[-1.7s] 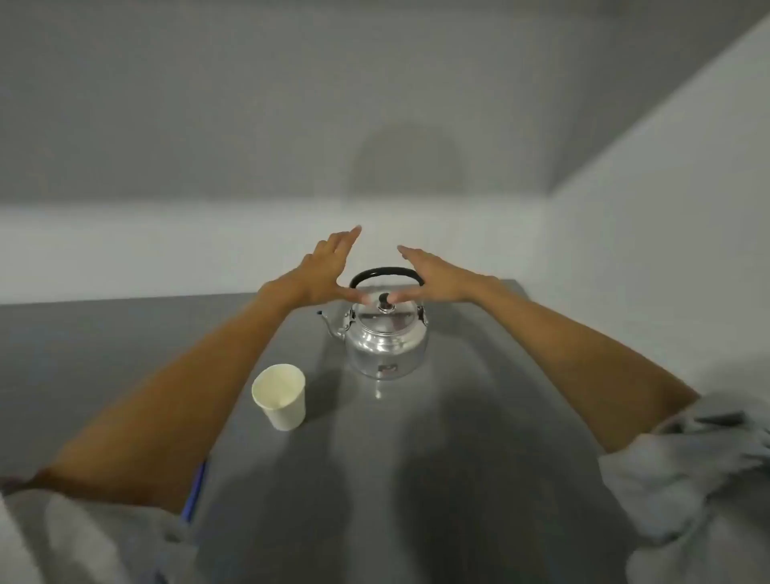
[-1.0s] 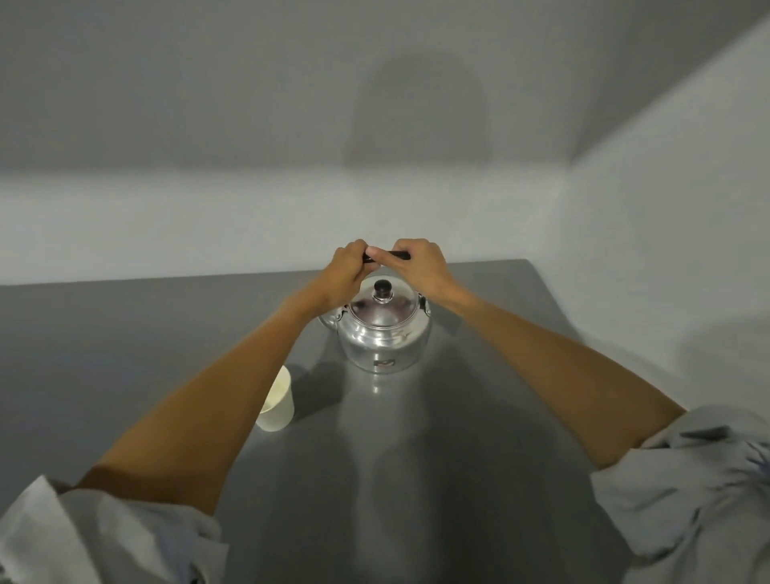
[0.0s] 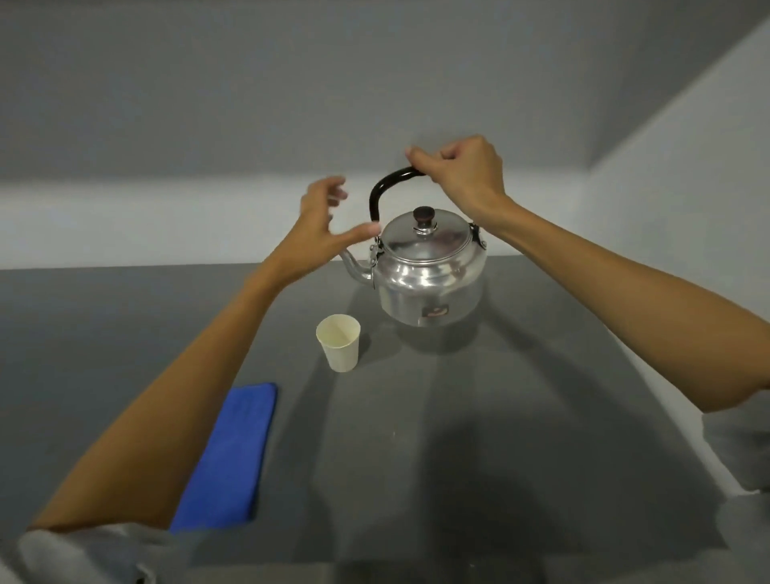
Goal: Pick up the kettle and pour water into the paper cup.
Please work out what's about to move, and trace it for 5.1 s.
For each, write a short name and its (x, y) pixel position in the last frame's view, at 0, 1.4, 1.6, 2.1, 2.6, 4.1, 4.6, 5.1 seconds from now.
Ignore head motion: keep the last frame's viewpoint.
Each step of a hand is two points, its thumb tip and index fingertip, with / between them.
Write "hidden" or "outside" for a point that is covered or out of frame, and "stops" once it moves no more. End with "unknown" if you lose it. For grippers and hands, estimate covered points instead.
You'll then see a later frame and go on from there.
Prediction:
silver kettle with black handle: (428, 265) (424, 306) (428, 303) (432, 303) (433, 302) (435, 294) (436, 291) (434, 288)
left hand: (378, 227)/(348, 182) (348, 366)/(334, 343) stops
right hand: (408, 149)/(449, 178) (378, 231)/(411, 249) (381, 228)/(415, 246) (385, 229)/(419, 246) (386, 228)/(419, 247) (385, 218)/(421, 237) (384, 214)/(420, 234) (382, 212)/(418, 231)

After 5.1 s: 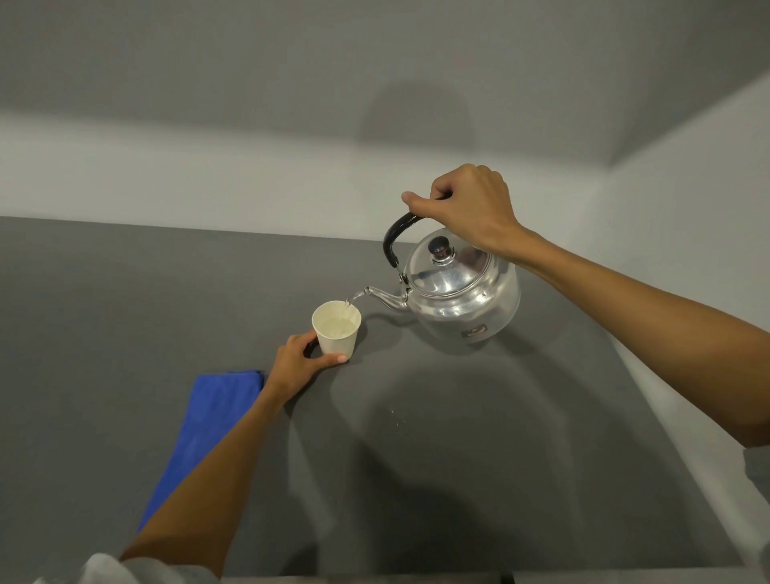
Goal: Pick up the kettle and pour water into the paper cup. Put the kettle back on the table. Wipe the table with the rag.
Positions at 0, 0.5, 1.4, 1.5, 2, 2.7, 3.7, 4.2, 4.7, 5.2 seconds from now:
silver kettle with black handle: (460, 285) (459, 284) (474, 327) (480, 339) (469, 356) (442, 312) (441, 295) stops
left hand: (344, 355)/(330, 331) (345, 354)/(331, 331) (311, 369)/(328, 333) (289, 342)/(302, 310) (468, 259)/(461, 282) (442, 233)/(435, 265) (440, 221)/(430, 249) (444, 218)/(435, 252) (421, 252)/(414, 250) (211, 480)/(164, 454)
right hand: (406, 191)/(444, 217) (405, 188)/(442, 214) (453, 243)/(484, 271) (456, 255)/(487, 285) (470, 268)/(497, 302) (460, 242)/(467, 266) (461, 225)/(469, 251) (464, 218)/(460, 251) (431, 266)/(435, 248) (237, 383)/(254, 354)

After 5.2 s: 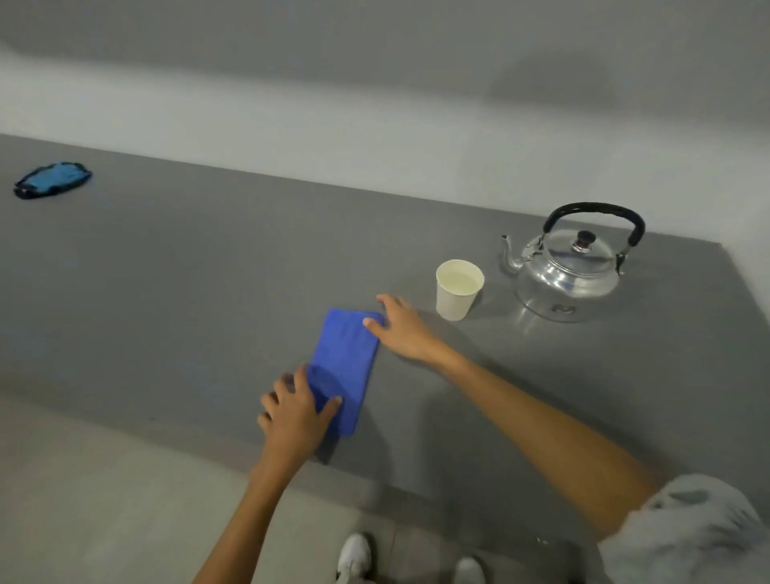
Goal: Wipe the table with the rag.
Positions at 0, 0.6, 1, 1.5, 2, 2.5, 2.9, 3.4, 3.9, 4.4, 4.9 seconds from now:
folded blue rag: (344, 367) (361, 365) (405, 409) (406, 430) (480, 402) (485, 471) (530, 391) (480, 423) (540, 391) (529, 487) (514, 385)
left hand: (339, 395)/(304, 366) (354, 402)/(341, 409) (387, 443)/(367, 428) (374, 384)/(377, 356) (389, 397)/(383, 361) stops
right hand: (365, 320)/(378, 299) (368, 309)/(377, 311) (423, 356)/(431, 345) (384, 391)/(403, 360) (461, 365)/(469, 336) (460, 434)/(463, 396) (510, 356)/(519, 327) (454, 389)/(456, 356) (520, 357)/(526, 327) (501, 450)/(496, 410) (488, 356)/(495, 328)

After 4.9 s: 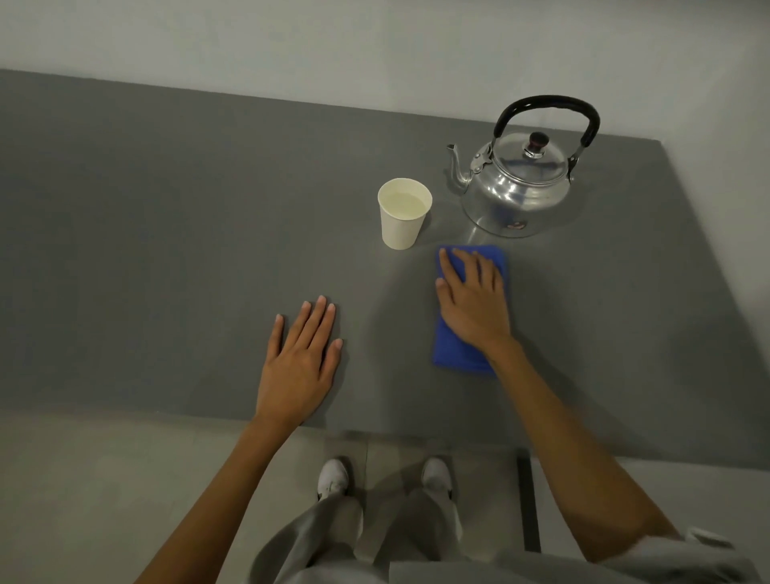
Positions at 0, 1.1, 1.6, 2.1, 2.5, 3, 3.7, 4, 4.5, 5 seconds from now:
folded blue rag: (470, 309) (419, 379) (460, 334) (394, 397) (404, 334) (387, 328) (294, 360) (342, 299) (297, 377) (328, 290)
left hand: (338, 342)/(329, 306) (337, 343)/(329, 305) (339, 342)/(331, 306) (314, 343)/(325, 330) (315, 340)/(324, 325) (408, 300)/(387, 268) (318, 341)/(306, 300) (363, 279)/(344, 248) (324, 376)/(319, 332) (353, 275)/(341, 241)
right hand: (443, 284)/(448, 253) (389, 357)/(381, 319) (434, 307)/(435, 271) (366, 379)/(350, 341) (378, 313)/(371, 278) (479, 319)/(489, 289) stops

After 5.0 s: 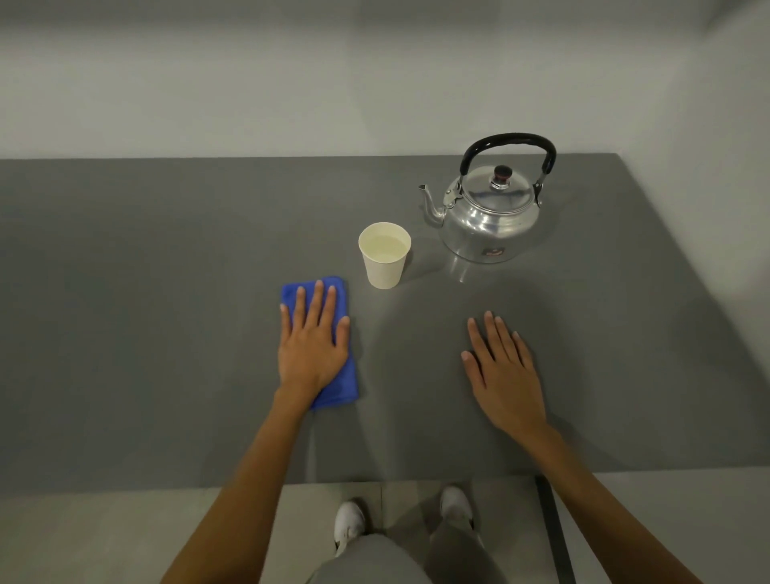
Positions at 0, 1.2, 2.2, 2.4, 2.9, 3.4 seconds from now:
folded blue rag: (320, 343) (311, 420) (229, 404) (245, 377) (251, 366) (251, 366)
left hand: (344, 321)/(328, 288) (346, 404)/(333, 355) (256, 434)/(249, 408) (261, 413)/(248, 389) (255, 382)/(209, 374) (306, 377)/(275, 332)
right hand: (469, 353)/(477, 319) (433, 352)/(440, 327) (229, 337)/(238, 341) (248, 318)/(250, 318) (249, 303)/(244, 283) (288, 325)/(271, 308)

